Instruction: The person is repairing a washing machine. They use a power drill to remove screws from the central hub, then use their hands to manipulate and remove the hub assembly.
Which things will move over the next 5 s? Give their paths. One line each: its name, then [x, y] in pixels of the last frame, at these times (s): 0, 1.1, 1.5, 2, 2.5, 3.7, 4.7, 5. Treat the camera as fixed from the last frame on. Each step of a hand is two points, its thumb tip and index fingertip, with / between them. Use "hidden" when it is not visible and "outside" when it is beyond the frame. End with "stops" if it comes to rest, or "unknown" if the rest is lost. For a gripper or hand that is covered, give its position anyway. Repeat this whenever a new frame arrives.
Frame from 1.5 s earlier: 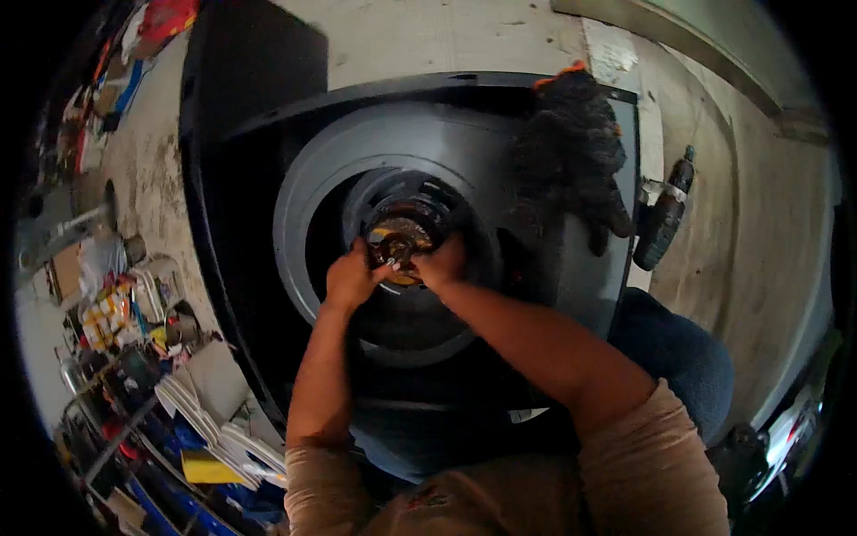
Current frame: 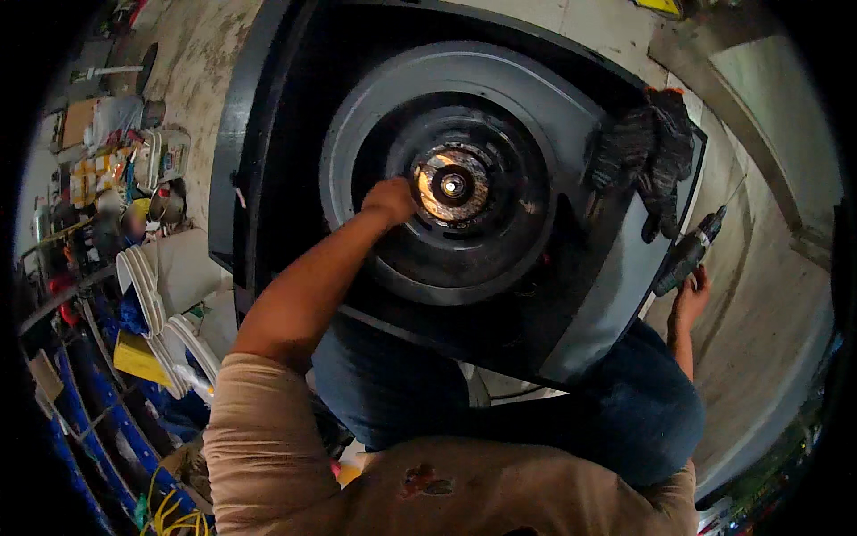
black and blue cordless drill: [688, 255] [688, 255] [688, 255] [688, 255] [681, 258] [328, 347] [346, 277] [339, 278]
left hand: [406, 202]/[404, 197] [415, 206]/[408, 196] [413, 206]/[408, 196] [404, 209]/[399, 210] [406, 200]/[400, 201] [343, 240]/[342, 232] [346, 240]/[337, 235] [345, 240]/[336, 238]
right hand: [687, 276]/[700, 265] [664, 269]/[668, 263] [666, 272]/[669, 267] [705, 258]/[713, 250] [649, 285]/[660, 273] [593, 275]/[581, 197] [504, 241]/[479, 203] [500, 238]/[481, 203]

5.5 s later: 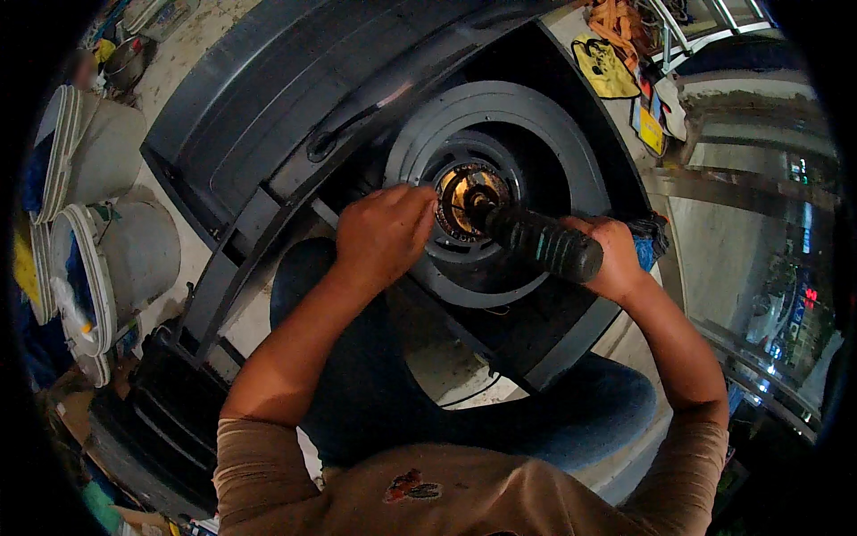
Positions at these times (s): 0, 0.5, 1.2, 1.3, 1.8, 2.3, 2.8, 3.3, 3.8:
black and blue cordless drill: [546, 243] [542, 240] [529, 211] [532, 211] [708, 290] [634, 327] [606, 343] hidden hidden
right hand: [562, 260]/[561, 233] [563, 259]/[560, 228] [554, 243]/[550, 223] [557, 246]/[552, 225] [676, 320]/[684, 297] [621, 321]/[622, 317] [593, 332]/[591, 330] [607, 326]/[606, 327] [650, 316]/[653, 308]

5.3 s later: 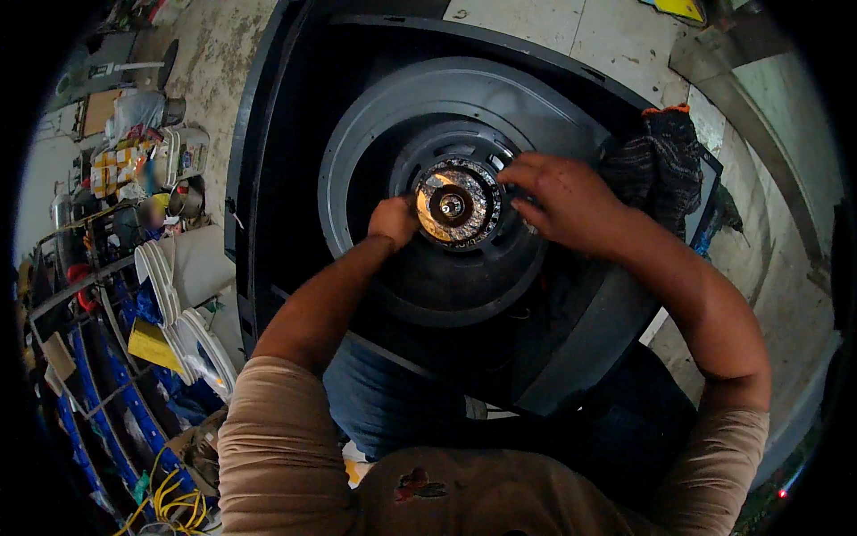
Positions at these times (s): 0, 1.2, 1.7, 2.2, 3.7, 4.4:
left hand: [420, 215]/[419, 204] [422, 218]/[418, 207] [399, 221]/[393, 215] [316, 372]/[318, 371] [324, 248]/[321, 231] [321, 250]/[317, 239]
right hand: [521, 206]/[506, 180] [522, 206]/[506, 182] [518, 206]/[502, 184] [534, 214]/[516, 190] [454, 209]/[473, 151] [449, 201]/[482, 145]

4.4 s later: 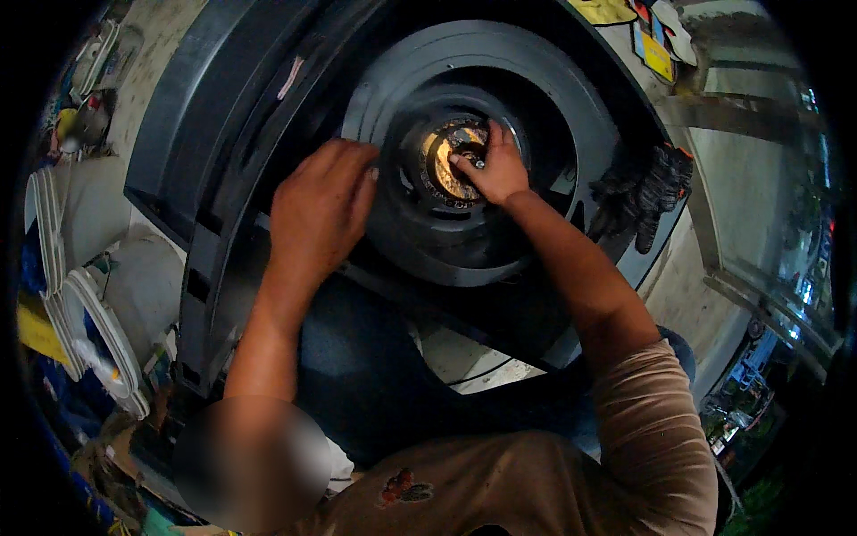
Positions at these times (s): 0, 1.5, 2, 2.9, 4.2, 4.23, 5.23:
rusty round hub assembly with shaft: [463, 159] [466, 169] [465, 169] [464, 166] [470, 166] [472, 165] [479, 170]
left hand: [370, 172]/[373, 155] [480, 136]/[456, 133] [460, 152]/[438, 130] [469, 152]/[444, 122] [481, 152]/[439, 120] [483, 153]/[440, 123] [492, 160]/[451, 138]
right hand: [453, 161]/[497, 118] [475, 166]/[501, 133] [504, 153]/[505, 161] [492, 128]/[490, 136] [489, 140]/[495, 145] [490, 140]/[495, 144] [497, 136]/[488, 143]

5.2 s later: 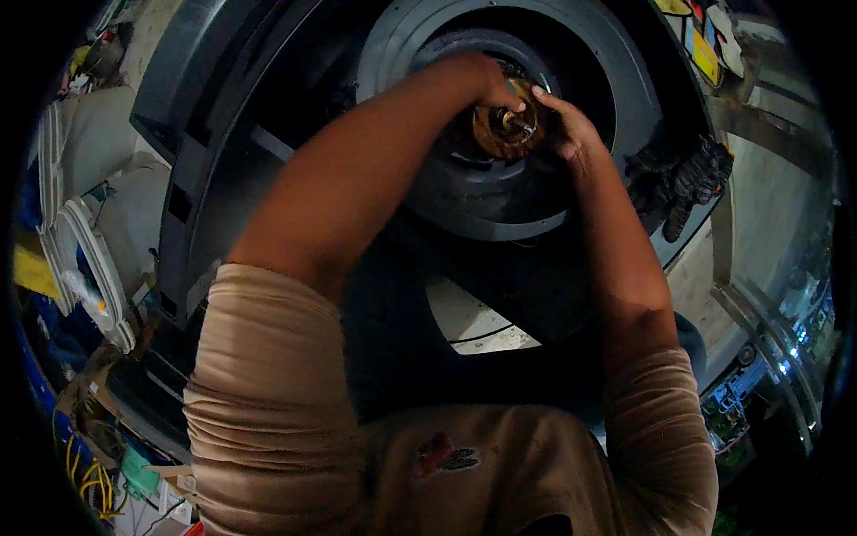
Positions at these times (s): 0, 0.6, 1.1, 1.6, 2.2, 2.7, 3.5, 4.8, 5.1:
rusty round hub assembly with shaft: [508, 121] [510, 130] [517, 126] [507, 121] [501, 122] [506, 126] [504, 131] [489, 120] [489, 122]
left hand: [524, 112]/[482, 84] [522, 124]/[483, 95] [532, 121]/[500, 87] [520, 113]/[495, 75] [510, 111]/[492, 67] [480, 147]/[484, 104] [464, 130]/[468, 105] [483, 61]/[479, 52] [480, 63]/[476, 55]
right hand: [533, 89]/[521, 96] [539, 95]/[527, 100] [551, 92]/[533, 98] [549, 102]/[543, 104] [528, 108]/[547, 104] [517, 157]/[540, 125] [516, 170]/[544, 128] [503, 165]/[528, 127] [502, 165]/[529, 126]

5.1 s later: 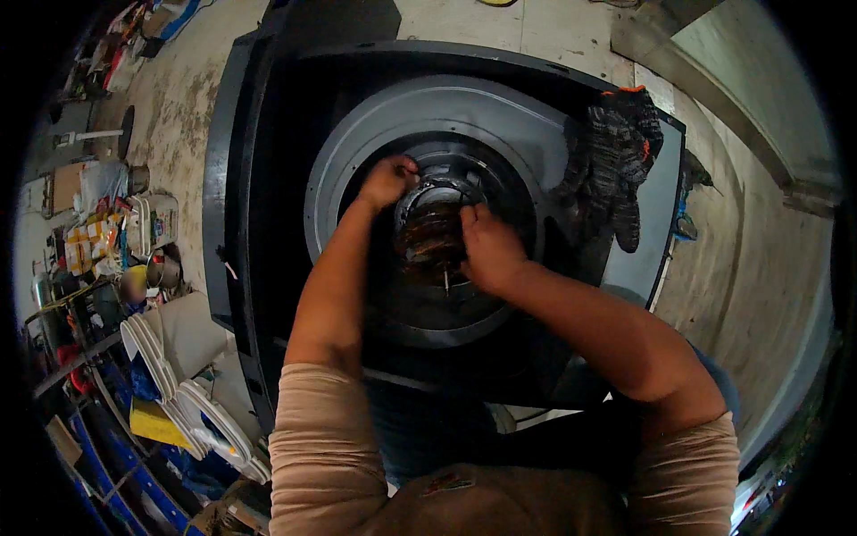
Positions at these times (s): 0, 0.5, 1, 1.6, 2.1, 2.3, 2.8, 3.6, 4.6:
left hand: [419, 180]/[414, 174] [420, 173]/[413, 171] [404, 192]/[410, 192] [423, 263]/[405, 212] [416, 266]/[409, 212] [414, 265]/[408, 213] [407, 255]/[402, 205] [402, 238]/[393, 200] [401, 241]/[397, 205]
right hand: [469, 265]/[469, 219] [470, 263]/[471, 218] [468, 260]/[469, 218] [465, 260]/[467, 213] [488, 234]/[474, 197] [535, 162]/[528, 134] [532, 179]/[524, 157] [538, 182]/[530, 165] [515, 179]/[499, 163]

